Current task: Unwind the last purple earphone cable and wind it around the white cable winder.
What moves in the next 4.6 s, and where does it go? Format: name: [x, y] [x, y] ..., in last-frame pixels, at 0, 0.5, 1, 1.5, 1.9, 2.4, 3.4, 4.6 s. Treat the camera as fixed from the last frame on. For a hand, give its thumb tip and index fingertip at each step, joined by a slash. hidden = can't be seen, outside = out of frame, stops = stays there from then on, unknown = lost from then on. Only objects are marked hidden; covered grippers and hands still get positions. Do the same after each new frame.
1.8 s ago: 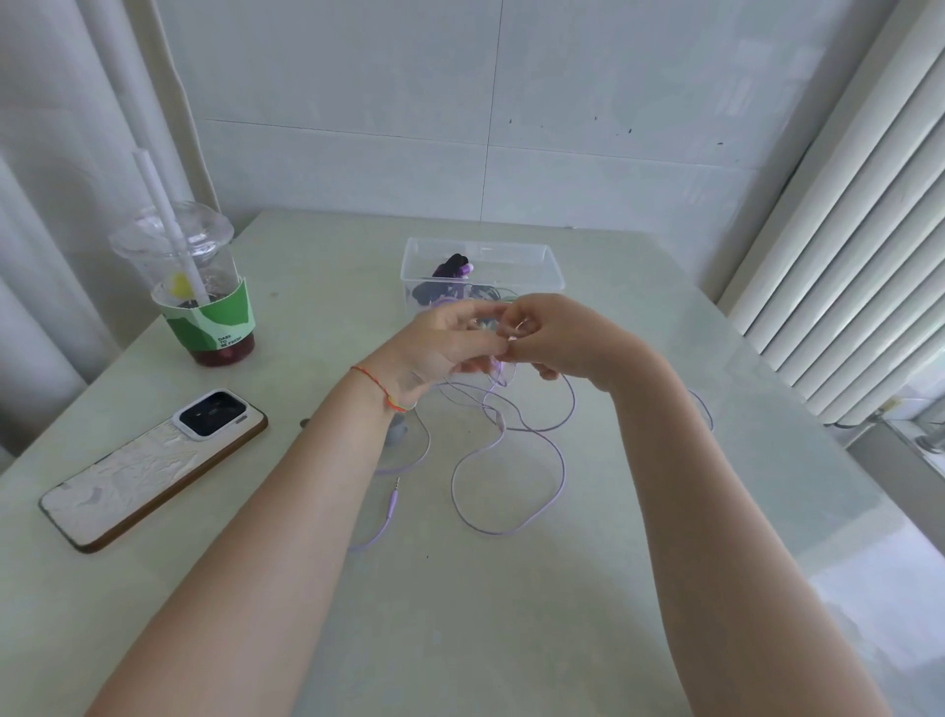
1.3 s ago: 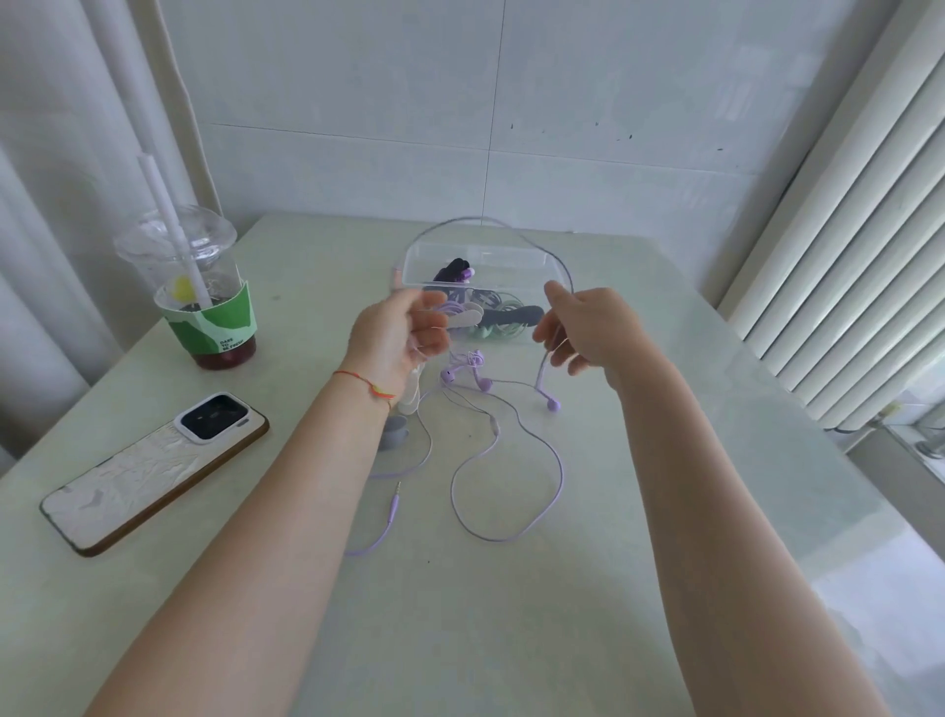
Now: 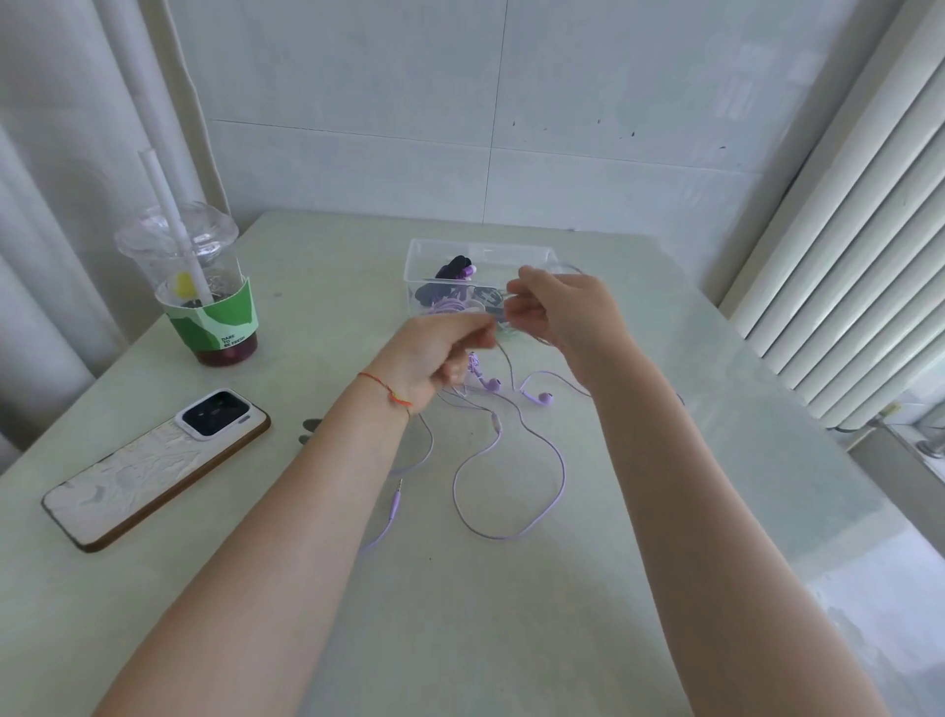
tangled purple wired earphones: [484, 373] [472, 366] [489, 369] [474, 362] [489, 368] [462, 358] [440, 375] [490, 346]
left hand: [491, 318]/[492, 332] [384, 293]/[398, 302] [493, 306]/[499, 320] [455, 317]/[464, 320] [497, 296]/[481, 347] [447, 308]/[455, 317] [449, 292]/[454, 293] [471, 314]/[478, 310]
right hand: [520, 277]/[511, 311] [500, 326]/[517, 344] [533, 269]/[514, 316] [630, 312]/[620, 306] [506, 326]/[473, 313] [561, 253]/[582, 289] [601, 290]/[581, 278] [527, 311]/[533, 321]

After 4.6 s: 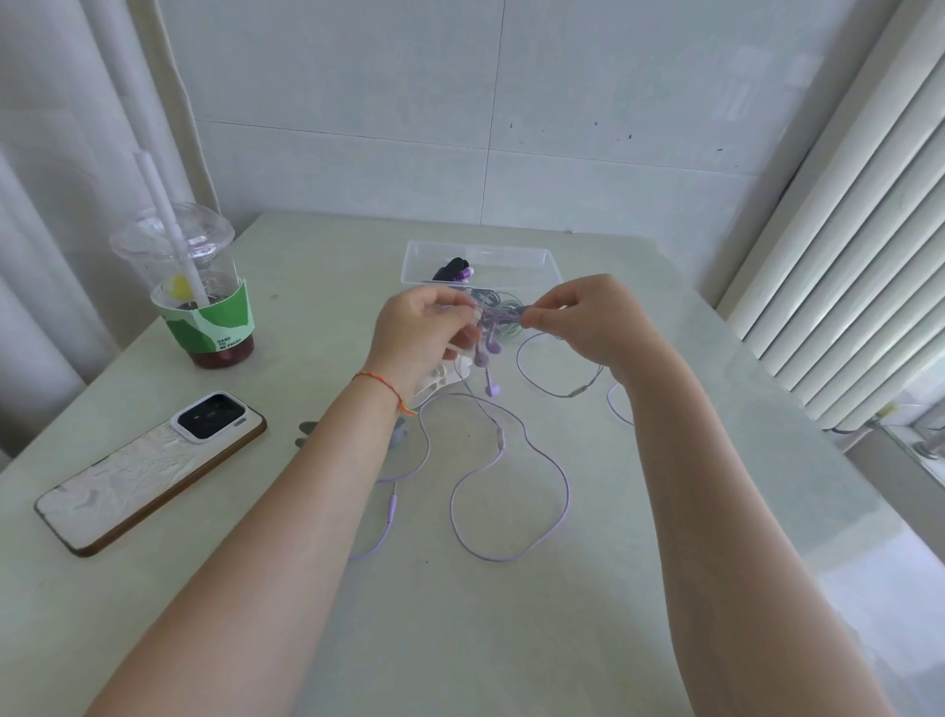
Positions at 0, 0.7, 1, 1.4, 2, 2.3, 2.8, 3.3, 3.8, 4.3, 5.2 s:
tangled purple wired earphones: [487, 347] [517, 379] [513, 372] [499, 347] [484, 321] [521, 333] [505, 347] [521, 352] [503, 327] [503, 343] [496, 345]
left hand: [468, 316]/[474, 312] [461, 301]/[463, 297] [439, 317]/[448, 321] [463, 314]/[485, 301] [451, 315]/[464, 300] [385, 325]/[410, 303] [493, 317]/[504, 322] [457, 318]/[471, 313] [484, 322]/[489, 314] [487, 330]/[491, 314] [471, 313]/[472, 309]
right hand: [524, 313]/[530, 323] [497, 359]/[504, 358] [535, 344]/[549, 343] [503, 309]/[515, 323] [530, 303]/[525, 308] [536, 310]/[554, 320] [516, 306]/[510, 310] [519, 317]/[523, 317] [524, 305]/[526, 309] [505, 314]/[507, 308] [508, 324]/[513, 328]

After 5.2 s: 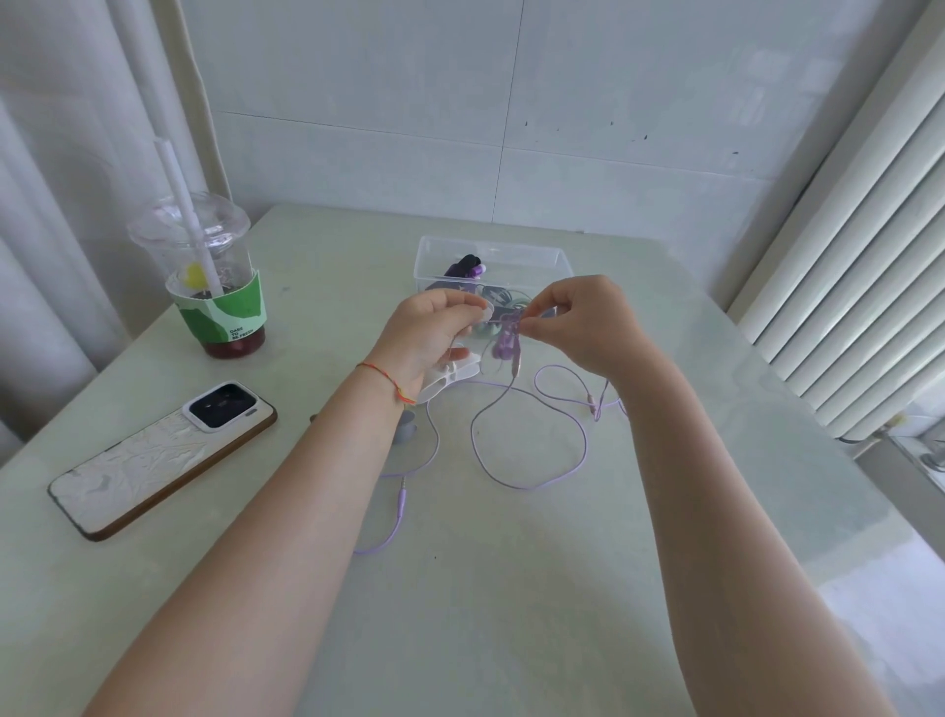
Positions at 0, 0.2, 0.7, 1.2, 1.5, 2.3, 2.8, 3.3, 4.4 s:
tangled purple wired earphones: [509, 343] [508, 357] [499, 336] [499, 342] [512, 354] [459, 334] [498, 328] [502, 341] [510, 351]
left hand: [485, 310]/[486, 306] [517, 334]/[510, 336] [492, 299]/[490, 327] [447, 308]/[454, 318] [514, 339]/[511, 325] [432, 314]/[440, 320] [475, 313]/[474, 292] [492, 301]/[494, 292] [496, 319]/[502, 320]
right hand: [521, 322]/[527, 327] [508, 319]/[520, 323] [539, 288]/[542, 304] [522, 330]/[514, 345] [524, 315]/[522, 332] [564, 286]/[560, 303] [539, 308]/[531, 323] [518, 322]/[514, 331] [518, 315]/[518, 316]

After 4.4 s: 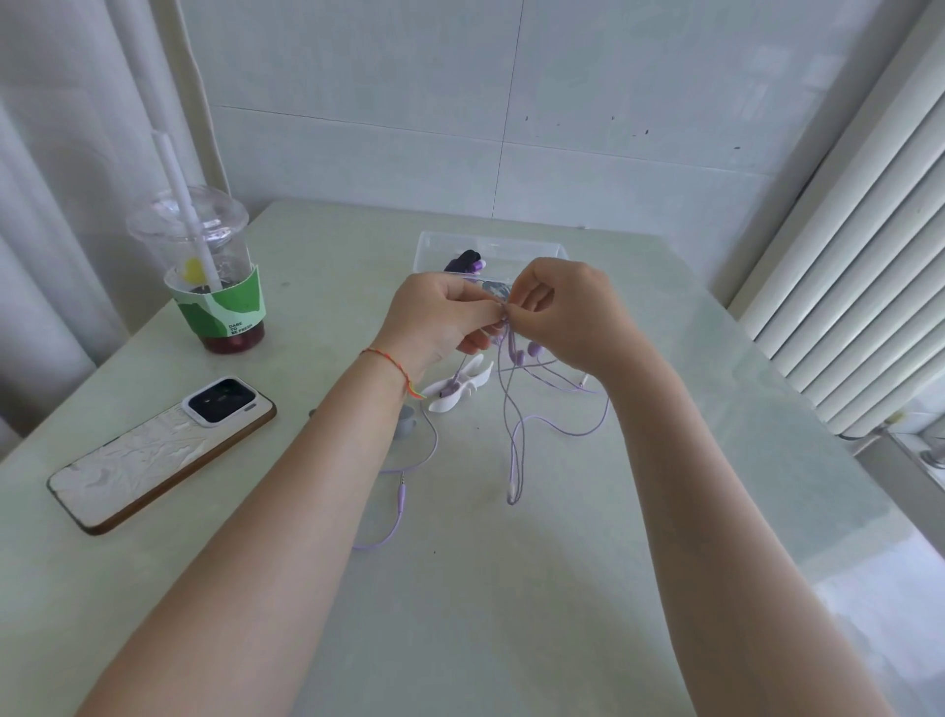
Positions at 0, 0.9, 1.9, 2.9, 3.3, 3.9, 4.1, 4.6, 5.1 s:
tangled purple wired earphones: [509, 346] [501, 339] [513, 341] [491, 321] [490, 319] [515, 330] [509, 331] [514, 309] [512, 334]
left hand: [495, 314]/[502, 315] [505, 296]/[502, 312] [503, 318]/[498, 329] [492, 295]/[494, 305] [481, 283]/[492, 299] [476, 294]/[457, 279] [514, 318]/[525, 320] [498, 321]/[499, 309] [506, 313]/[502, 312]
right hand: [517, 310]/[517, 311] [522, 324]/[505, 308] [509, 314]/[513, 324] [529, 298]/[529, 292] [519, 294]/[527, 289] [528, 281]/[525, 281] [530, 264]/[526, 285] [559, 242]/[551, 267] [537, 293]/[524, 282]

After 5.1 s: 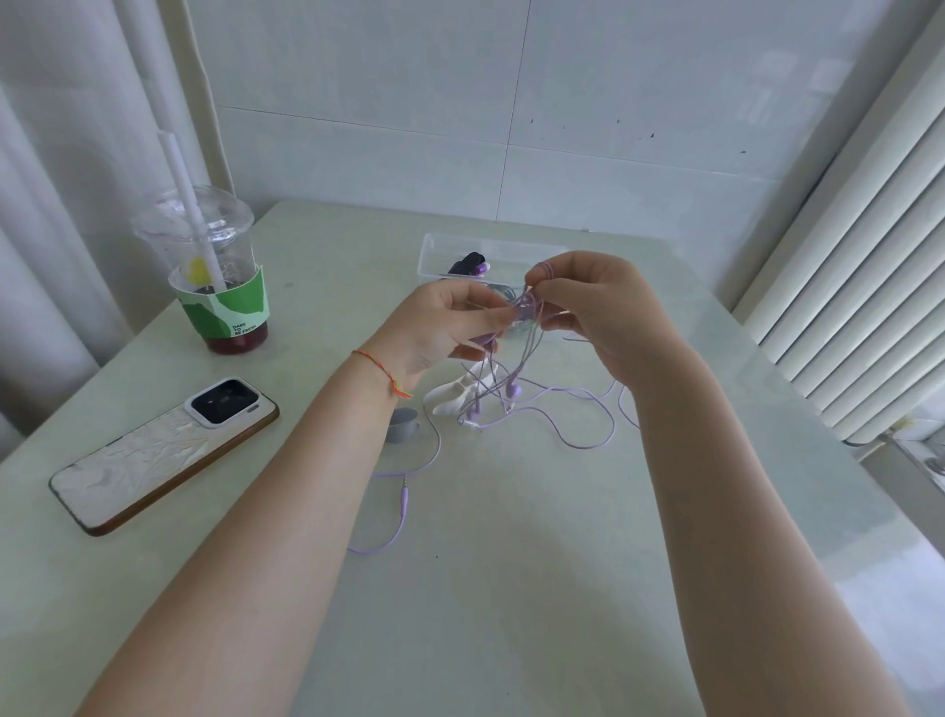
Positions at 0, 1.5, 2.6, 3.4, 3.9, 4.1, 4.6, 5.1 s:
tangled purple wired earphones: [517, 337] [501, 336] [467, 344] [472, 330] [493, 341] [490, 341] [490, 352] [506, 375]
left hand: [511, 316]/[507, 315] [488, 298]/[490, 302] [451, 299]/[451, 301] [453, 319]/[465, 321] [473, 299]/[476, 300] [467, 288]/[470, 290] [478, 283]/[481, 286] [490, 283]/[491, 290]
right hand: [543, 296]/[529, 286] [522, 286]/[534, 284] [570, 294]/[555, 296] [620, 255]/[615, 245] [522, 330]/[499, 329] [500, 334]/[498, 335] [506, 352]/[533, 379] [490, 331]/[496, 350]

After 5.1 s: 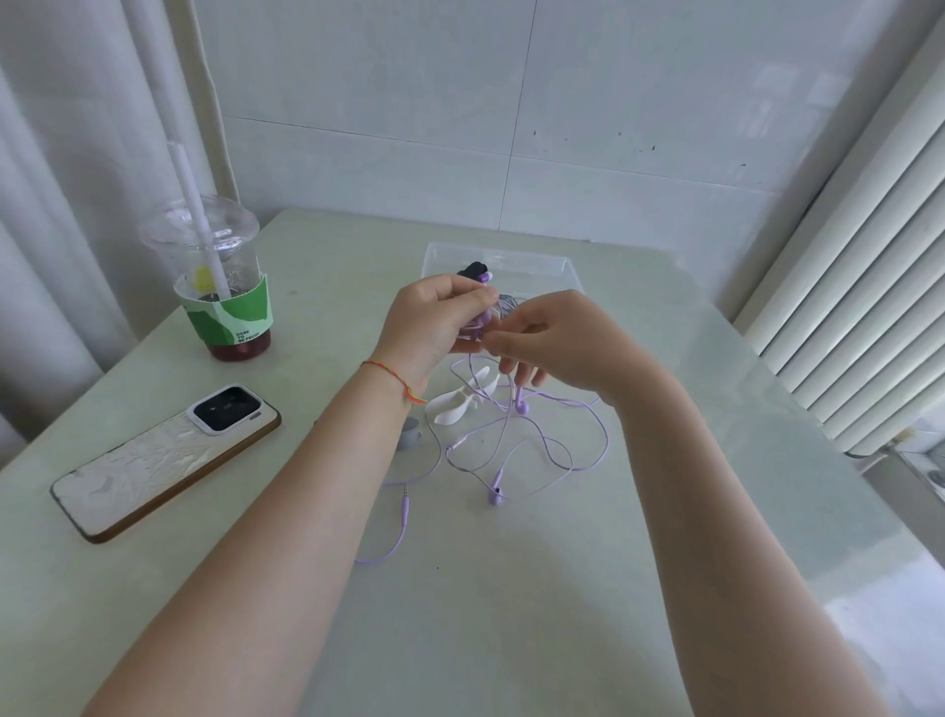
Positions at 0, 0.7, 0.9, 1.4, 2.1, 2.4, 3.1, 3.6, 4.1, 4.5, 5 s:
tangled purple wired earphones: [508, 384] [506, 371] [507, 388] [536, 356] [535, 377] [517, 376] [510, 376] [517, 384] [513, 378] [512, 383] [508, 390]
left hand: [493, 293]/[493, 299] [496, 294]/[499, 301] [507, 300]/[512, 308] [497, 310]/[495, 318] [516, 349]/[524, 333] [512, 324]/[505, 332] [495, 312]/[497, 317] [504, 319]/[514, 323] [498, 320]/[501, 321] [501, 323]/[499, 322] [506, 307]/[510, 311]
right hand: [493, 341]/[498, 360] [527, 296]/[529, 306] [513, 318]/[517, 321] [585, 269]/[579, 269] [583, 276]/[573, 271] [541, 301]/[522, 291] [533, 304]/[525, 290] [506, 327]/[512, 315] [539, 307]/[537, 306] [524, 319]/[522, 313] [504, 324]/[518, 317]

